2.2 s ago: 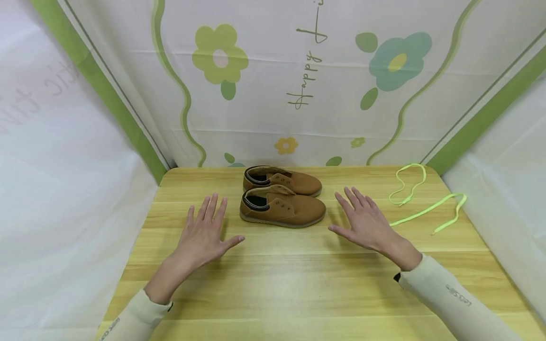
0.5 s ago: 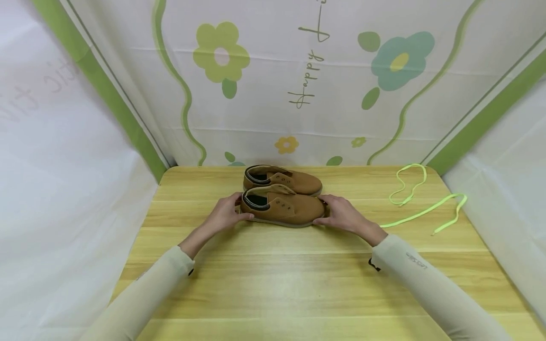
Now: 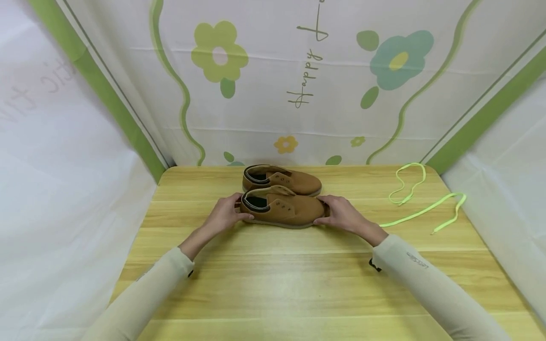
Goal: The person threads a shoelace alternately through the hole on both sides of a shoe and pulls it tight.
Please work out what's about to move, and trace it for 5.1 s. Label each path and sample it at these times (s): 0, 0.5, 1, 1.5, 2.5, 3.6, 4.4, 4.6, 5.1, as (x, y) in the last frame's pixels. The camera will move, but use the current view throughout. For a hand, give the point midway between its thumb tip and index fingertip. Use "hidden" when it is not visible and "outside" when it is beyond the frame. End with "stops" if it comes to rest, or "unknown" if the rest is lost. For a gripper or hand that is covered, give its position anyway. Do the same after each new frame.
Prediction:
brown leather shoe: (282, 209) (284, 218) (284, 230) (282, 235) stops
neon green shoelace: (435, 205) (435, 205) (435, 205) (435, 205) (435, 205) (431, 206) (428, 206) (425, 204) (410, 206)
left hand: (249, 209) (249, 219) (247, 232) (246, 238) (251, 224) (279, 230) (288, 235) stops
right hand: (315, 212) (319, 220) (320, 231) (319, 235) (333, 231) (364, 234) (362, 232) (358, 231) (337, 235)

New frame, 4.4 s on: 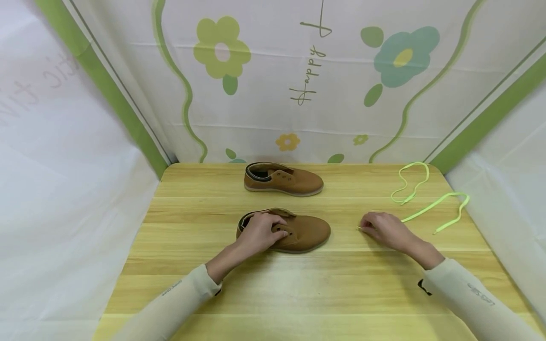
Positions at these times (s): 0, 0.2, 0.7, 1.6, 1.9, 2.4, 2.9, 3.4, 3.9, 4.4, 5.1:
neon green shoelace: (431, 206) (428, 204) (412, 206) (396, 210) (393, 211) (389, 213) (388, 212) (389, 213) (387, 215) (387, 216) (366, 228)
right hand: (364, 231) (360, 230) (338, 234) (301, 241) (297, 239) (294, 239) (292, 237) (292, 238) (293, 238) (290, 236) (299, 217)

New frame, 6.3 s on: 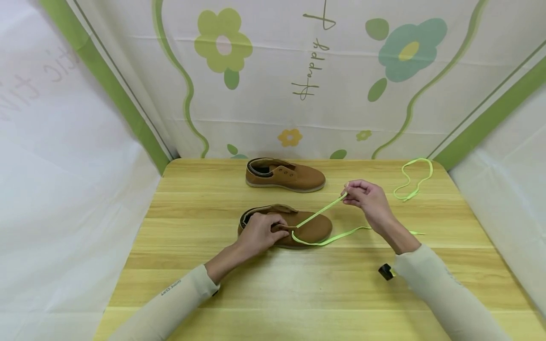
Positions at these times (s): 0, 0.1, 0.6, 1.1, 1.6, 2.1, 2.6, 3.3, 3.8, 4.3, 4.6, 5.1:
left hand: (289, 234) (288, 234) (288, 210) (288, 209) (289, 209) (288, 206) (287, 205) (286, 206) (286, 208) stops
right hand: (346, 188) (348, 188) (342, 187) (325, 200) (309, 210) (302, 215) (300, 216) (298, 214) (295, 209) (293, 212) (292, 211) (301, 199)

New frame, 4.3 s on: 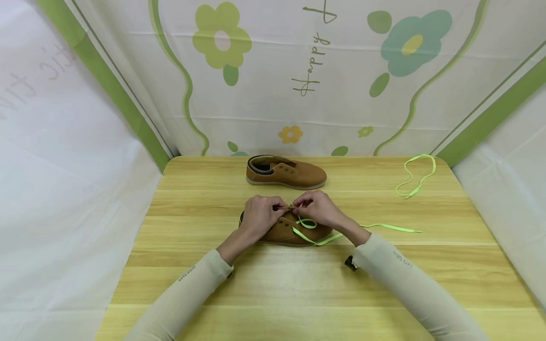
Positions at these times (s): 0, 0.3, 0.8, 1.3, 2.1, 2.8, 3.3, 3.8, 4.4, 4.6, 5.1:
neon green shoelace: (317, 243) (317, 244) (317, 244) (317, 244) (302, 235) (295, 226) (294, 215) stops
right hand: (294, 210) (293, 209) (301, 197) (319, 192) (352, 182) (377, 188) (386, 191) (395, 190) (377, 177) (360, 181) (327, 197)

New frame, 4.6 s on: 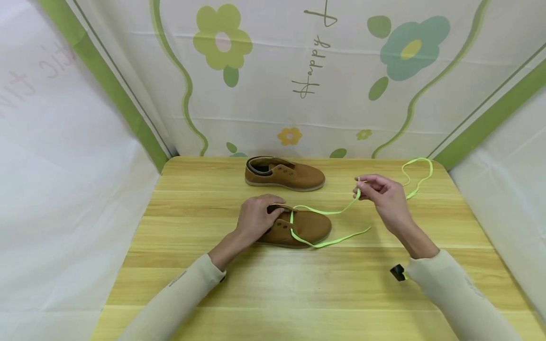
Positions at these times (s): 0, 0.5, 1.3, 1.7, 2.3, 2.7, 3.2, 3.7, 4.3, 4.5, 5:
neon green shoelace: (293, 212) (293, 212) (293, 214) (293, 214) (292, 214) (293, 210) (298, 205) (298, 205) (294, 233) stops
left hand: (284, 207) (280, 218) (280, 227) stops
right hand: (358, 183) (326, 199) (300, 228) (295, 236) (291, 234) (290, 231) (288, 228) (284, 230) (284, 227) (286, 226) (289, 216)

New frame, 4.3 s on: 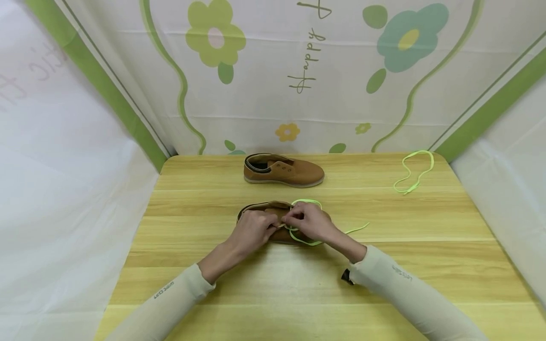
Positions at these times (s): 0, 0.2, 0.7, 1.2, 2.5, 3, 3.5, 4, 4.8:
neon green shoelace: (293, 230) (292, 230) (291, 228) (292, 225) (292, 218) stops
right hand: (283, 224) (285, 223) (287, 214) (294, 204) (331, 182) (346, 178) (356, 183) (357, 182) (312, 197)

